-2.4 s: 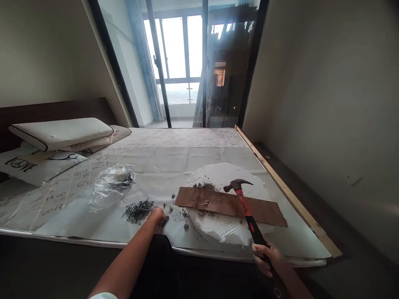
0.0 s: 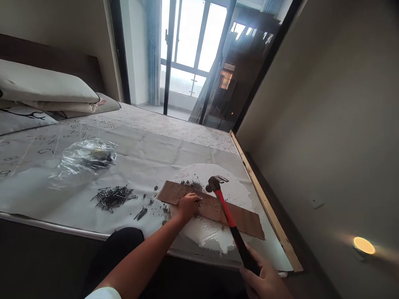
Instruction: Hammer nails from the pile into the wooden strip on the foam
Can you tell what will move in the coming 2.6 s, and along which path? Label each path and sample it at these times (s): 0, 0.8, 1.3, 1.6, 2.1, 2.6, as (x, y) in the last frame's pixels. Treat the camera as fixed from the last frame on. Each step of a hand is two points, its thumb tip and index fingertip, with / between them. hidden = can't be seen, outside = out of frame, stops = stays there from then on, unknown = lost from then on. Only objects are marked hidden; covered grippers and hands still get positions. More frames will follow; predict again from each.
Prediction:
red and black claw hammer: (233, 228) (224, 236) (235, 234) (235, 232) stops
left hand: (199, 202)/(202, 204) (169, 183)/(174, 175) (139, 217)/(137, 219) (137, 214)/(137, 215) (198, 199)/(197, 200) (206, 199)/(205, 200)
right hand: (234, 266)/(232, 243) (229, 273)/(226, 251) (239, 265)/(243, 279) (241, 261)/(244, 273) (243, 258)/(246, 270) (243, 258)/(244, 262)

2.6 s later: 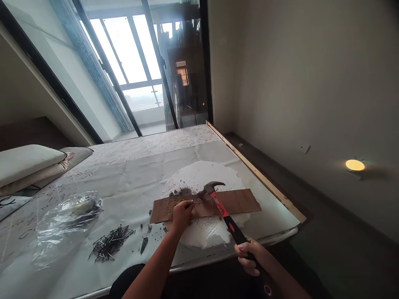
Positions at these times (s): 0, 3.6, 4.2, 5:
thin metal nail: hidden hidden (142, 235) (191, 203)
right hand: (239, 247)/(244, 249) (238, 247)/(247, 256) (237, 239)/(243, 245) (238, 239)/(244, 242)

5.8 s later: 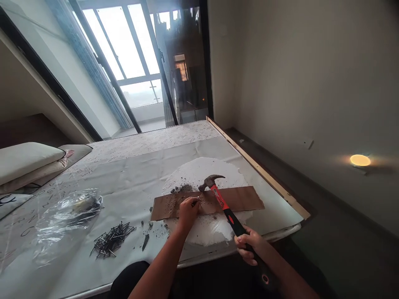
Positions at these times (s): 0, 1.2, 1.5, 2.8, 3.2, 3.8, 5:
red and black claw hammer: (230, 217) (227, 232) (228, 229) (237, 218) (236, 218) (236, 215) (236, 215)
thin metal nail: hidden hidden hidden hidden hidden (179, 211) (200, 202)
left hand: (199, 201)/(201, 202) (197, 210)/(202, 212) (192, 209)/(196, 201) (147, 251)/(144, 252) (146, 251)/(144, 251) (178, 214)/(180, 213) (200, 204)/(202, 202)
right hand: (237, 240)/(240, 237) (245, 273)/(233, 244) (242, 274)/(230, 245) (246, 246)/(255, 256) (247, 245)/(255, 257) (245, 240)/(253, 249) (244, 240)/(253, 248)

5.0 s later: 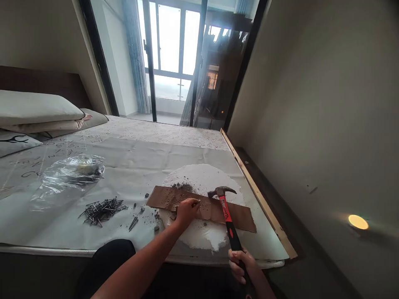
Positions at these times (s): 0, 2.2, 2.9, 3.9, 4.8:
red and black claw hammer: (230, 226) (224, 234) (229, 234) (225, 233) (232, 228)
left hand: (199, 204)/(201, 204) (189, 208)/(194, 201) (198, 207)/(199, 210) (187, 199)/(192, 196) (132, 224)/(129, 225)
right hand: (232, 251)/(238, 262) (234, 278)/(229, 250) (239, 279)/(233, 251) (231, 272)/(226, 250) (236, 257)/(241, 270)

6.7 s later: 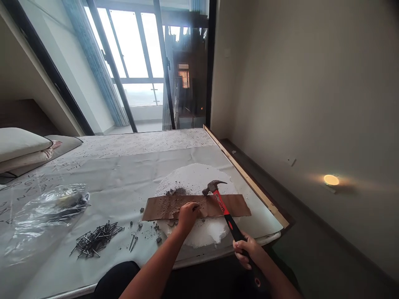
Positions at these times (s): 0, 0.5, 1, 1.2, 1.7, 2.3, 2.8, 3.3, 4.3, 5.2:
red and black claw hammer: (229, 219) (225, 233) (230, 222) (222, 234) (221, 235) (228, 220) (228, 218) (229, 218) (232, 219) (235, 227)
thin metal nail: hidden hidden hidden hidden hidden hidden (131, 228) (195, 203) (202, 204) (200, 207)
left hand: (199, 207)/(201, 207) (197, 209)/(200, 210) (198, 209)/(200, 212) (196, 211)/(200, 214) (189, 211)/(193, 203) (128, 240)/(128, 242) (131, 233)/(129, 237) (195, 206)/(197, 206) (200, 206)/(203, 206) (199, 209)/(203, 210)
right hand: (234, 243)/(237, 242) (243, 274)/(232, 249) (243, 266)/(234, 241) (240, 273)/(230, 244) (237, 276)/(224, 250) (237, 247)/(244, 256) (236, 243)/(242, 252) (237, 242)/(242, 248) (243, 253)/(237, 247) (250, 269)/(240, 242)

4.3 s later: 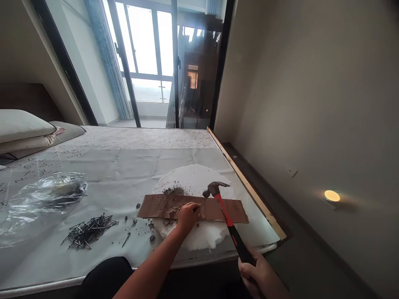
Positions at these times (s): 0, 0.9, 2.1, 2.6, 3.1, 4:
red and black claw hammer: (231, 226) (233, 234) (224, 235) (226, 231) (227, 227) (231, 226)
thin metal nail: hidden hidden hidden hidden (129, 232) (203, 204)
left hand: (198, 208)/(201, 209) (197, 211)/(201, 212) (191, 212)/(196, 206) (124, 229)/(126, 229) (128, 235)/(125, 237) (203, 205)/(204, 206)
right hand: (239, 262)/(233, 255) (245, 281)/(236, 250) (235, 276)/(226, 253) unknown

